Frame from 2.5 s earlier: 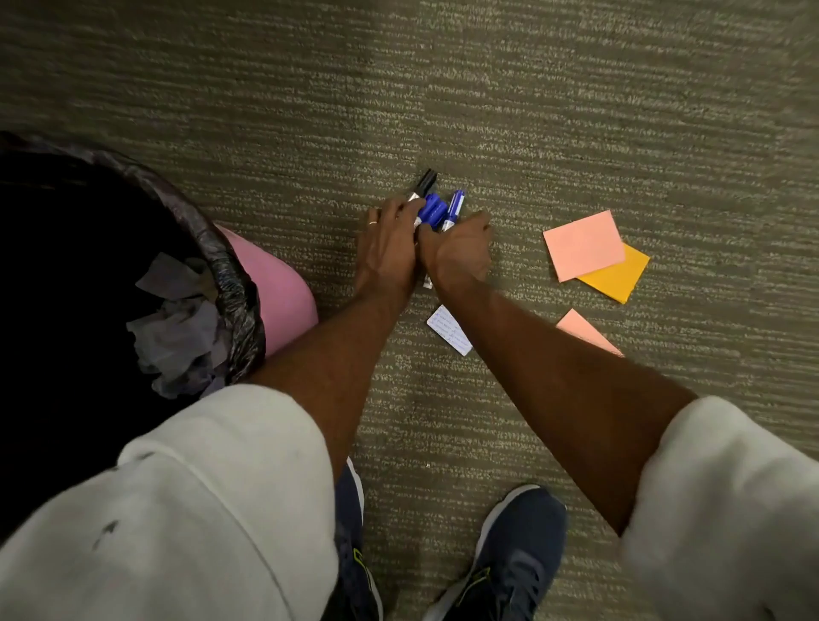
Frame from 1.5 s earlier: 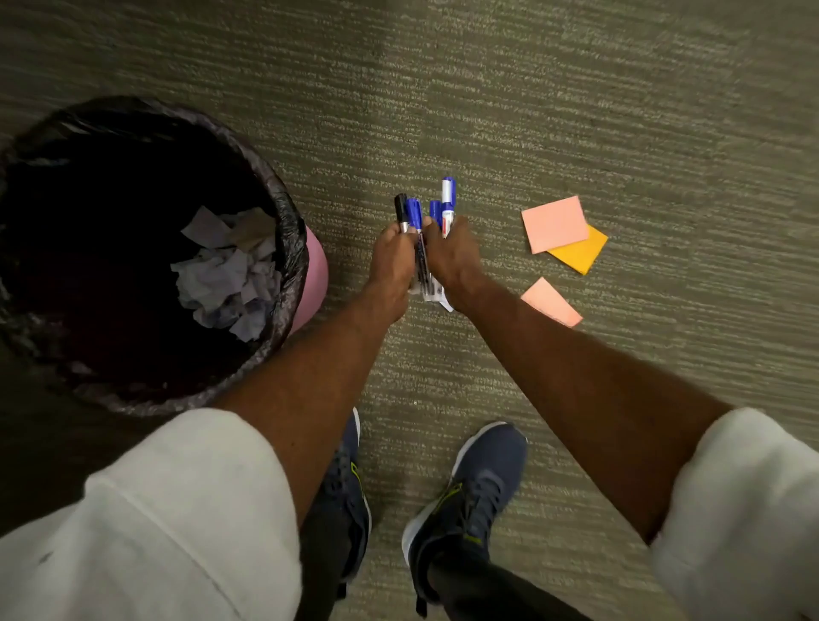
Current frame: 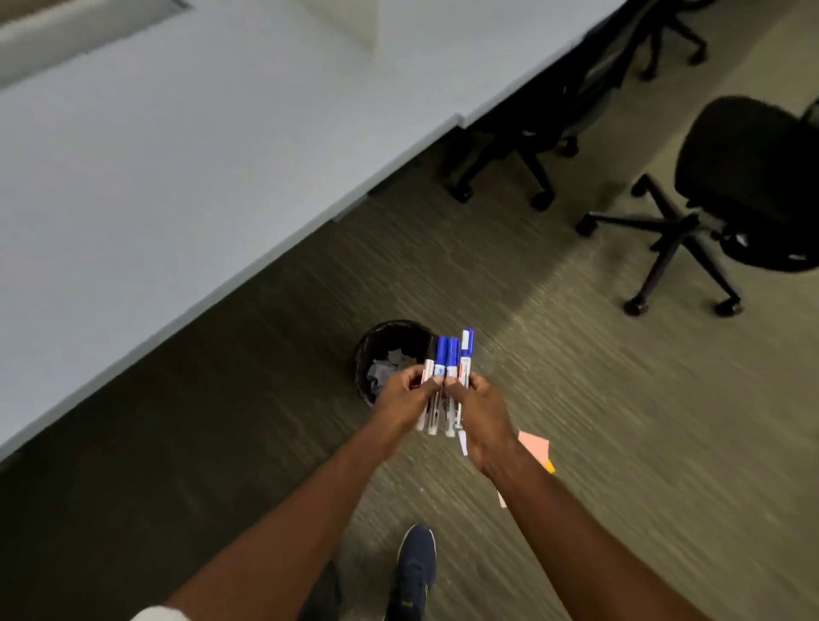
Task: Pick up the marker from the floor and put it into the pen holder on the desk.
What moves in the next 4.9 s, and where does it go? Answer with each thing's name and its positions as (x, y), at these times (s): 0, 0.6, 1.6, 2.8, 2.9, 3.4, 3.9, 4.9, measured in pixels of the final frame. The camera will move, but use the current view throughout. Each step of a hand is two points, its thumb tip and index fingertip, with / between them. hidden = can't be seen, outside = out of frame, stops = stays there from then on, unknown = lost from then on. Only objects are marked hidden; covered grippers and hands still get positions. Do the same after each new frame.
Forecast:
bunch of blue and black markers: (447, 375) (100, 369) outside outside outside outside outside outside
left hand: (439, 382)/(439, 378) (76, 368)/(104, 356) outside outside outside outside outside outside
right hand: (446, 384)/(440, 373) (102, 375)/(107, 359) outside outside outside outside outside outside

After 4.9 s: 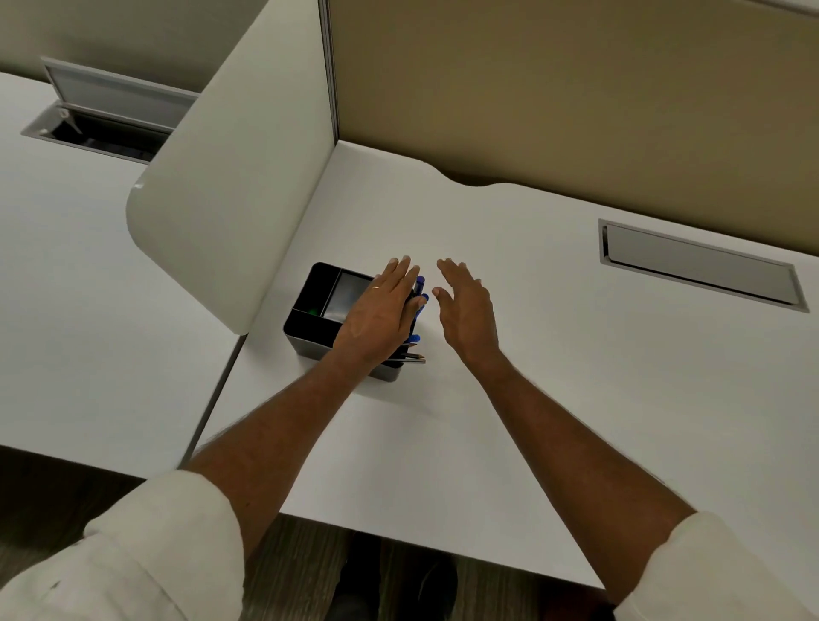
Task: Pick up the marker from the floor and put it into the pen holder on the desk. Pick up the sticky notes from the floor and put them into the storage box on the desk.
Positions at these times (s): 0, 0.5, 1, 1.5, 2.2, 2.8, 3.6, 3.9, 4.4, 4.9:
left hand: (420, 295)/(411, 265) (487, 325)/(464, 279) (690, 413)/(674, 343) outside outside outside outside outside outside outside
right hand: (440, 287)/(445, 263) (534, 324)/(548, 295) (739, 408)/(753, 382) outside outside outside outside outside outside outside

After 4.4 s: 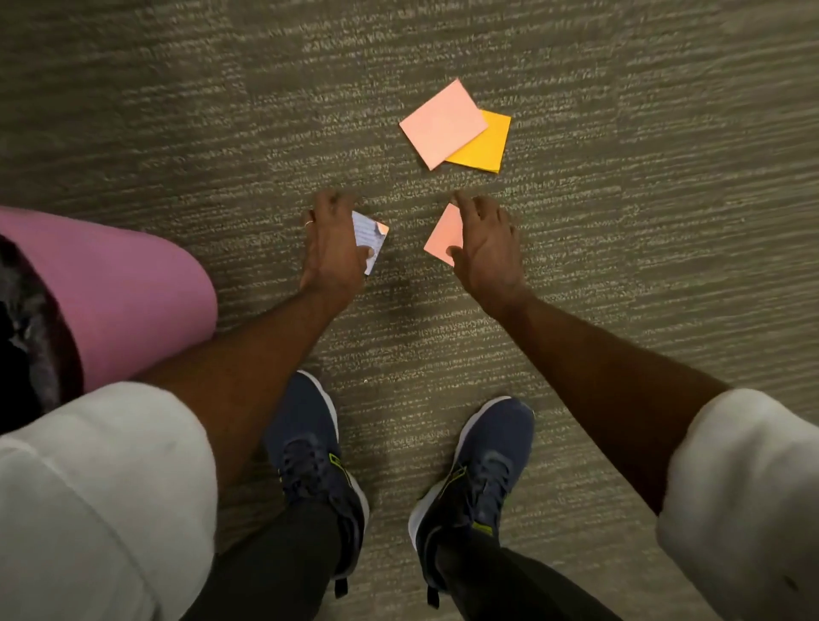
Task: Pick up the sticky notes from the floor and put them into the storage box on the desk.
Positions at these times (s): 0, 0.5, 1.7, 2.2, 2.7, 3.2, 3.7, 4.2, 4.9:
white lined and pink sticky notes: (367, 239) (426, 176) (376, 201) (282, 229) outside hidden hidden hidden hidden
pink and yellow sticky notes: (447, 236) (482, 172) (448, 197) (370, 186) outside hidden hidden hidden hidden
left hand: (367, 249)/(351, 199) (438, 170)/(425, 149) (368, 169)/(351, 164) (218, 231)/(220, 189) outside unknown
right hand: (454, 253)/(462, 197) (497, 166)/(507, 146) (445, 177)/(464, 171) (344, 153)/(365, 118) outside unknown

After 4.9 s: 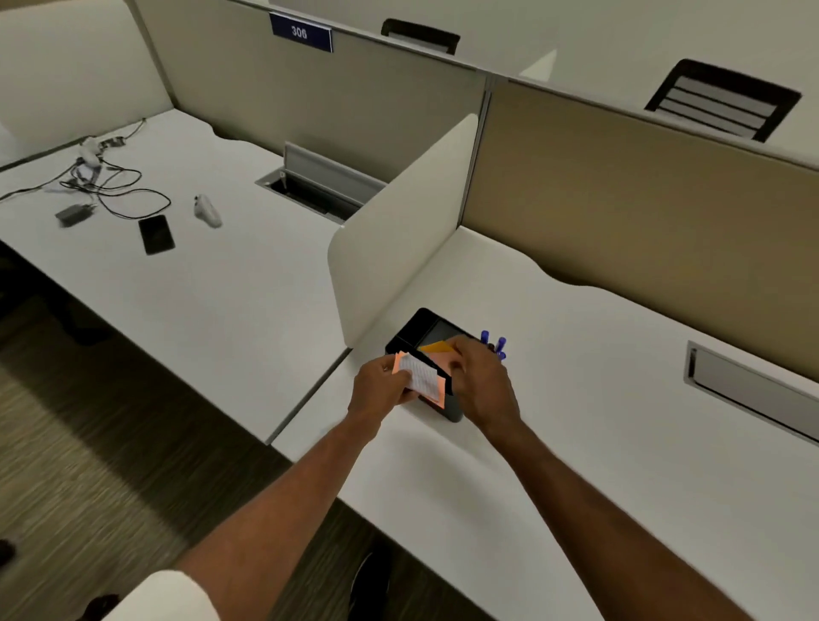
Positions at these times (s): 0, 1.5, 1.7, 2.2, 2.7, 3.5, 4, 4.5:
white lined and pink sticky notes: (422, 379) (409, 347) (407, 352) (410, 355) (399, 323) (420, 356) stops
pink and yellow sticky notes: (442, 355) (420, 328) (417, 330) (427, 333) (429, 328) (431, 330) (432, 322) (423, 324)
left hand: (405, 379)/(408, 364) (403, 338)/(396, 334) (405, 335)/(394, 327) (411, 357)/(390, 331) (407, 336)/(390, 319) (398, 353)/(409, 352) (403, 344)/(414, 342) (398, 355)/(406, 356)
right hand: (456, 364)/(447, 358) (432, 326)/(423, 320) (429, 326)/(422, 321) (433, 331)/(435, 322) (434, 324)/(438, 316) (437, 328)/(443, 318) (434, 321)/(442, 312) (428, 329)/(432, 316)

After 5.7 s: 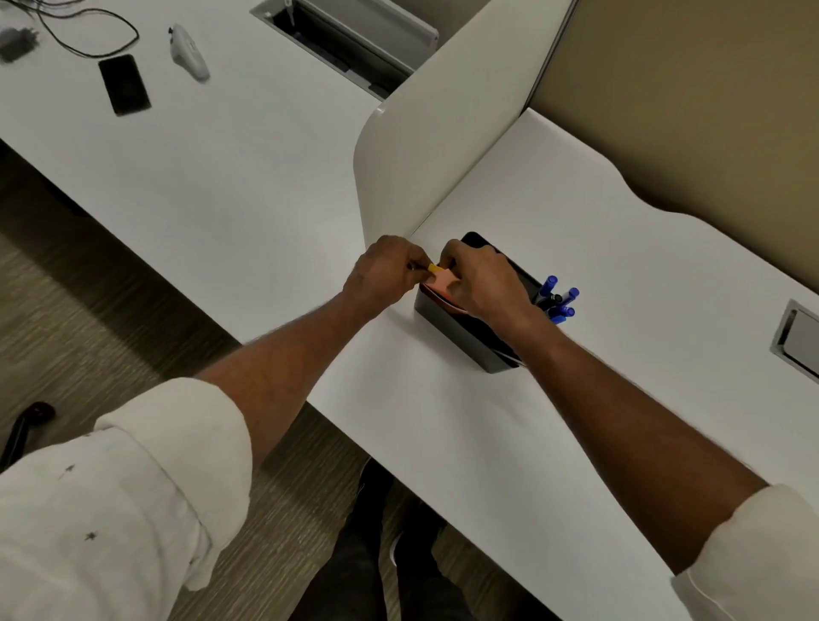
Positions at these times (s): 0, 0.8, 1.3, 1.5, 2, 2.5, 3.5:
pink and yellow sticky notes: (444, 282) (450, 285) (456, 283) (464, 286) (457, 292) (456, 291) (460, 298)
left hand: (432, 273)/(427, 265) (436, 279)/(435, 259) (429, 277)/(433, 269) (445, 280)/(446, 266) (435, 286)/(434, 278) (441, 286)/(449, 267) (450, 299)/(454, 289)
right hand: (453, 278)/(450, 262) (473, 287)/(459, 269) (476, 284)/(465, 254) (478, 297)/(475, 269) (468, 303)/(462, 288) (462, 295)/(457, 267) (461, 318)/(455, 309)

